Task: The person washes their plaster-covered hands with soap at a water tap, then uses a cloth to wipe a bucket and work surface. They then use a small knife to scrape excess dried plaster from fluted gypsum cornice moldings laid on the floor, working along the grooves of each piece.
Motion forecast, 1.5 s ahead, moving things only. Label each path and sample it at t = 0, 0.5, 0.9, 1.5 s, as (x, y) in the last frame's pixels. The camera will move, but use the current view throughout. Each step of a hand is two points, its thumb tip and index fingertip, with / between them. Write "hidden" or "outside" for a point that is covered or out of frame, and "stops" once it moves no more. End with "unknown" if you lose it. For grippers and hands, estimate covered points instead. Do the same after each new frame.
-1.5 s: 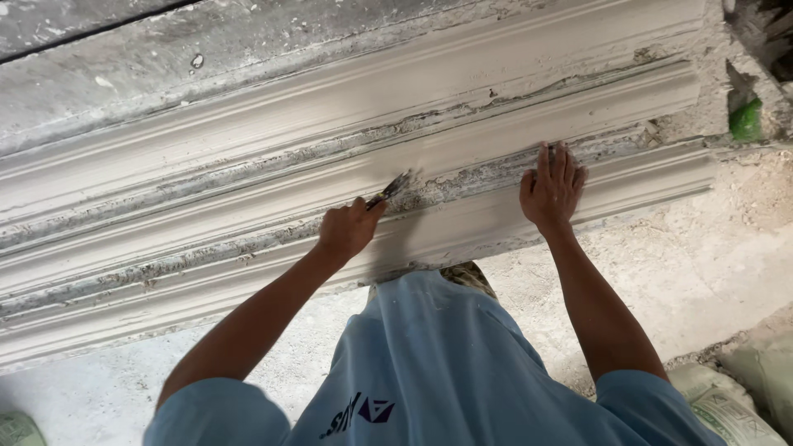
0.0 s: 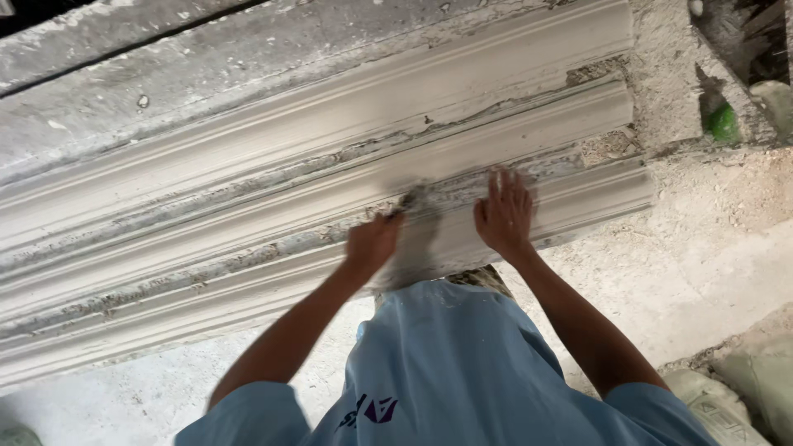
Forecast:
small scraping knife: (404, 204) (439, 187) (447, 184) (443, 192)
left hand: (399, 223)/(404, 212) (424, 215)/(429, 204) (426, 211)/(431, 201) (435, 217)/(441, 206)
right hand: (484, 196)/(497, 169) (596, 148)/(621, 122) (597, 145)/(618, 124) (598, 150)/(612, 128)

